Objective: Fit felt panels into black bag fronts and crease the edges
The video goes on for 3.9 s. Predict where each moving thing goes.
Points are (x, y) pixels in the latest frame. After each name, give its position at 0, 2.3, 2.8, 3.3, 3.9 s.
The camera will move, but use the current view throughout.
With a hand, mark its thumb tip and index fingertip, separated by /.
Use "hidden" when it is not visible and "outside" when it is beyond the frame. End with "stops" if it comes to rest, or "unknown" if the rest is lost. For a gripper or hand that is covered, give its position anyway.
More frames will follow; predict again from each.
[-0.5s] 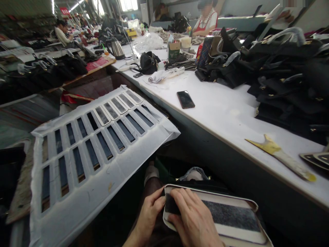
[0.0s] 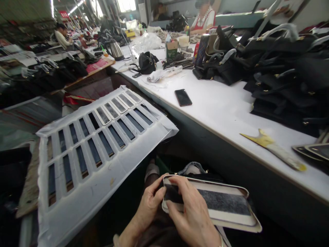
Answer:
black bag with white-edged felt panel: (212, 203) (231, 201) (219, 200) (210, 200) (202, 199)
left hand: (165, 187)/(168, 174) (218, 186)/(227, 182) unknown

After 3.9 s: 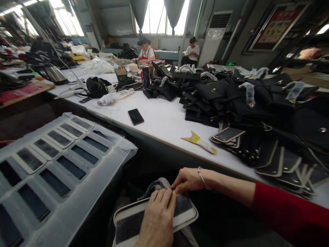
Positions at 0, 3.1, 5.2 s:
black bag with white-edged felt panel: (154, 217) (139, 233) (158, 214)
right hand: (177, 194)/(171, 192) (115, 218)/(118, 220) unknown

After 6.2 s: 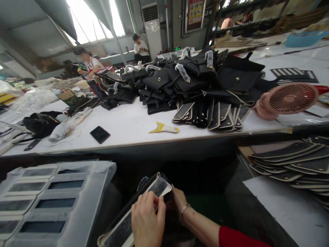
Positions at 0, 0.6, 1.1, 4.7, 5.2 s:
black bag with white-edged felt panel: (138, 211) (134, 224) (132, 221) (139, 214) (150, 200)
left hand: (158, 197)/(159, 207) (157, 201)/(159, 209) (152, 209)/(154, 210) (114, 237)/(105, 212) (152, 212)/(152, 171)

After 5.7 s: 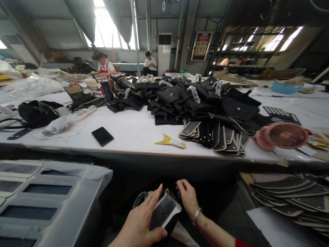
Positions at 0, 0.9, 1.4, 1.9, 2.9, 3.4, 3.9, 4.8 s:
black bag with white-edged felt panel: (160, 215) (159, 217) (157, 216) (158, 217) (160, 216) (159, 215) (151, 215) (155, 221)
yellow notched scraper tool: (171, 142) (181, 185) (183, 188) (186, 191) (184, 220) (182, 219) (171, 216) (182, 195)
left hand: (158, 237)/(161, 185) (184, 177)/(187, 203) (180, 213)/(185, 204) (180, 215)/(186, 202) (178, 208)/(182, 184) (174, 207)/(181, 179) (173, 189)/(176, 176) (167, 189)/(171, 187)
right hand: (175, 177)/(174, 184) (176, 185)/(175, 194) unknown

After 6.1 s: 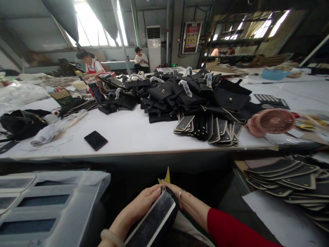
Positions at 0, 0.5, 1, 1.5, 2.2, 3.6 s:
black bag with white-edged felt panel: (154, 220) (155, 219) (155, 218) (157, 216) (159, 210) (158, 220)
yellow notched scraper tool: (166, 179) (168, 181) (169, 182) (172, 184) (172, 182) (175, 198)

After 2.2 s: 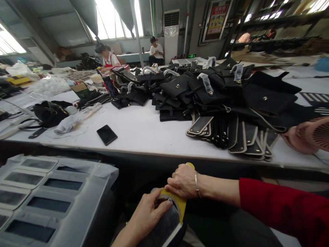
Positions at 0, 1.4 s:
black bag with white-edged felt panel: (163, 226) (161, 239)
yellow notched scraper tool: (180, 196) (182, 215)
left hand: (170, 202)/(171, 197) (168, 204)/(170, 217)
right hand: (165, 186)/(174, 187) (168, 200)/(177, 202)

